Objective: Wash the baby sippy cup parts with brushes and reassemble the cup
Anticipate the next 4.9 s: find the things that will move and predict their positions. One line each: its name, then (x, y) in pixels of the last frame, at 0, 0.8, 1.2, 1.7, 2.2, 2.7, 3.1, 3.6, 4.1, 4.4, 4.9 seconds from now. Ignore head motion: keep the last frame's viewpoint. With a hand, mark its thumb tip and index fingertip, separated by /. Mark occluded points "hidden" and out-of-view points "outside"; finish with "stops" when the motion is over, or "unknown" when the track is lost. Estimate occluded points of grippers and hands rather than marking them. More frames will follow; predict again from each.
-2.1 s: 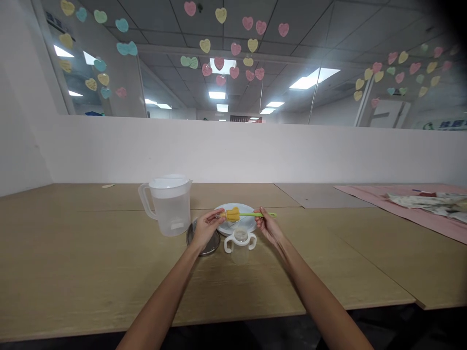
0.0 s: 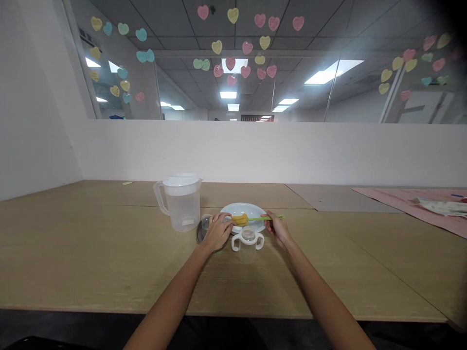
yellow sponge brush with green handle: (255, 219) (260, 221) (260, 214) (257, 216) (262, 215) (263, 216) (264, 215) (271, 205) (254, 219) (269, 208) (272, 216)
clear sippy cup with white handles: (247, 243) (247, 243) (247, 243) (247, 243) (247, 243) (247, 243) (247, 243) (228, 222) (224, 221) (215, 214) (246, 235)
white screw collar ring: hidden (234, 225) (229, 212) (236, 216) (219, 227) (220, 234) hidden hidden hidden (217, 236) (217, 236)
left hand: (232, 224)/(237, 226) (238, 227)/(238, 225) (230, 217)/(229, 214) (235, 223)/(236, 211) (219, 225)/(219, 221) (219, 225)/(219, 222) (232, 227)/(232, 220) (239, 224)/(224, 207) (230, 223)/(238, 213) (225, 218)/(230, 206) (251, 242)/(243, 221)
right hand: (267, 211)/(262, 215) (272, 212)/(268, 217) (274, 208)/(272, 214) (268, 208)/(267, 214) (279, 213)/(277, 216) (278, 214)/(276, 216) (279, 213)/(277, 216) (281, 205)/(279, 212) (263, 210)/(260, 215) (285, 205)/(279, 210) (275, 221)/(273, 219)

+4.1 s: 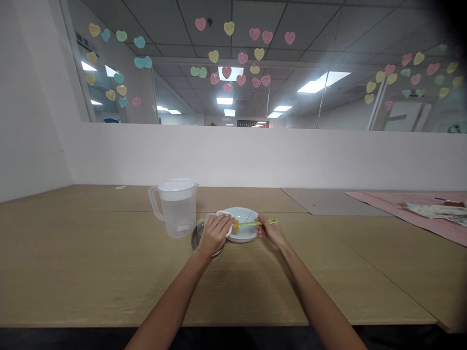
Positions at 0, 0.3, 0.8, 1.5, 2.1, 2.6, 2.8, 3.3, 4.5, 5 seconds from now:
yellow sponge brush with green handle: (250, 224) (265, 213) (268, 221) (267, 227) (265, 232) stops
clear sippy cup with white handles: (220, 227) (211, 219) (243, 240) (243, 246) (241, 249) stops
thin wire straw brush: hidden hidden (247, 218) (249, 217) (243, 209) (245, 197) (244, 196) (244, 187) (229, 191) (225, 196)
clear silicone spout with weighted straw: hidden hidden (206, 234) (206, 234) (209, 226) (210, 228) (210, 228) (209, 219) (222, 218) (220, 216)
left hand: (226, 229)/(234, 218) (222, 223)/(226, 211) (247, 248)/(240, 226) (249, 253)/(242, 228) (208, 230)/(213, 231) (207, 233)/(210, 233) (207, 230)/(208, 230) (204, 221)/(206, 222) (224, 221)/(228, 219) (223, 220)/(228, 220)
right hand: (259, 214)/(257, 220) (281, 209)/(275, 214) (271, 226)/(269, 224) (259, 217)/(255, 214) (247, 208)/(242, 208) (247, 202)/(241, 201) (247, 200)/(242, 200) (247, 193)/(239, 190) (231, 200)/(224, 179) (231, 201)/(217, 186)

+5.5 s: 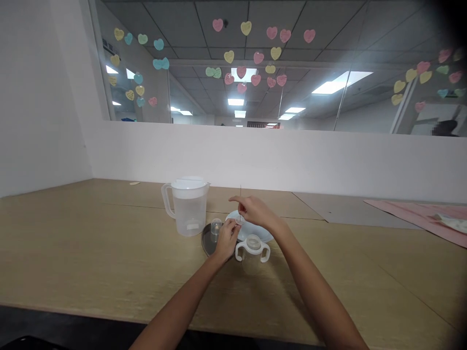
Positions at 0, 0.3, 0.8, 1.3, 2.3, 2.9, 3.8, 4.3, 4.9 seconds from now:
white screw collar ring: (225, 243) (225, 243) (225, 243) (225, 243) (225, 243) (225, 243) (225, 243) (226, 244) (220, 226)
thin wire straw brush: (241, 205) (243, 209) (239, 215) (243, 212) hidden hidden (247, 228) hidden hidden
clear silicone spout with weighted straw: (237, 224) (240, 228) (237, 219) (241, 218) (235, 223) (234, 220) (255, 230) (256, 219) (254, 234)
left hand: (240, 225)/(243, 229) (243, 227)/(244, 234) (238, 220)/(241, 223) (241, 221)/(245, 223) (239, 223)/(238, 222) (236, 224)/(235, 224) (219, 225)/(217, 225) (220, 233)/(222, 229) (215, 222)/(213, 218)
right hand: (243, 211)/(228, 199) (244, 193)/(237, 185) (240, 207)/(236, 210) (244, 200)/(232, 199) unknown

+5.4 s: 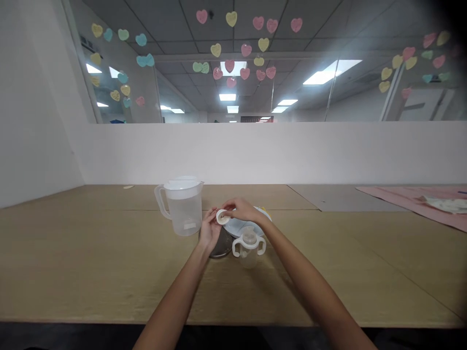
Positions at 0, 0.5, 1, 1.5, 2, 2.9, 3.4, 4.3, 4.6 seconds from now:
white screw collar ring: (223, 217) (224, 213) (227, 214) (223, 212) (223, 212) (252, 218) (249, 235) stops
left hand: (217, 213)/(217, 210) (225, 212)/(226, 209) (224, 212)/(227, 207) (221, 212)/(223, 205) (222, 213)/(221, 207) (246, 236)/(246, 221) (252, 246)/(249, 227) (257, 250)/(248, 239) (254, 251)/(249, 238)
right hand: (223, 214)/(220, 212) (227, 205)/(227, 212) (226, 202)/(232, 212) (225, 205)/(232, 209) (227, 204)/(231, 206) (252, 211)/(250, 212) (254, 228)/(245, 230) (254, 233)/(254, 231) (261, 230)/(260, 235)

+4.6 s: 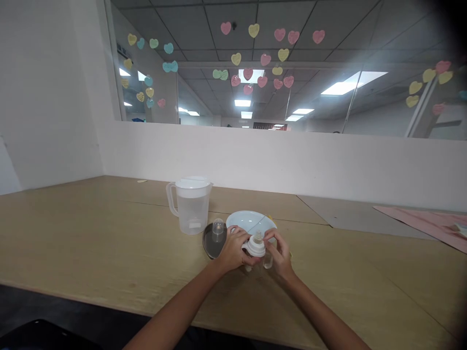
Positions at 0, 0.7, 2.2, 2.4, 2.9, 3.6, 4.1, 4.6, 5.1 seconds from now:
clear dome cap: (218, 228) (218, 228) (257, 236) (255, 238) (256, 238) (257, 236) (271, 229) (277, 226) (274, 227)
left hand: (259, 259)/(254, 245) (257, 259)/(252, 246) (255, 246)/(260, 227) (253, 244)/(257, 227) (253, 243)/(256, 229) (258, 254)/(254, 227) (264, 255)/(257, 226) (267, 256)/(265, 229) (265, 256)/(262, 230)
right hand: (267, 239)/(266, 244) (255, 244)/(255, 238) (256, 248)/(264, 225) (255, 248)/(259, 226) (254, 246)/(258, 228) (255, 245)/(257, 226) (265, 234)/(272, 218) (274, 230)/(282, 215) (272, 232)/(272, 216)

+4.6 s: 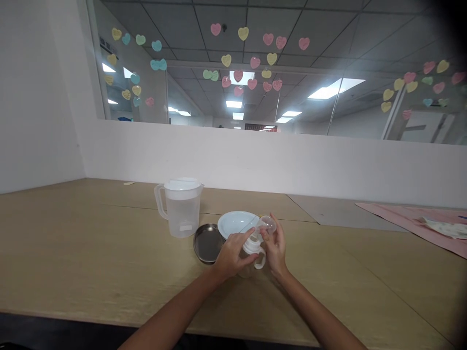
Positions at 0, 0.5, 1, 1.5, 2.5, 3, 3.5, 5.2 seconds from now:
white screw collar ring: (252, 246) (251, 246) (250, 245) (251, 243) (258, 227) (262, 223) (256, 227) hidden
clear silicone spout with weighted straw: (255, 236) (253, 236) (250, 234) (251, 235) (261, 225) (265, 221) (257, 226) hidden
left hand: (258, 256)/(255, 230) (255, 256)/(252, 230) (256, 256)/(252, 230) (256, 259)/(243, 223) (256, 260)/(244, 224) (256, 259)/(246, 226) (248, 246)/(245, 225) (192, 215)/(169, 208)
right hand: (264, 230)/(271, 215) (263, 232)/(262, 216) (255, 232)/(249, 238) (247, 250)/(249, 237) (258, 236)/(254, 222) (260, 226)/(260, 218) (254, 232)/(255, 221) (258, 231)/(259, 228)

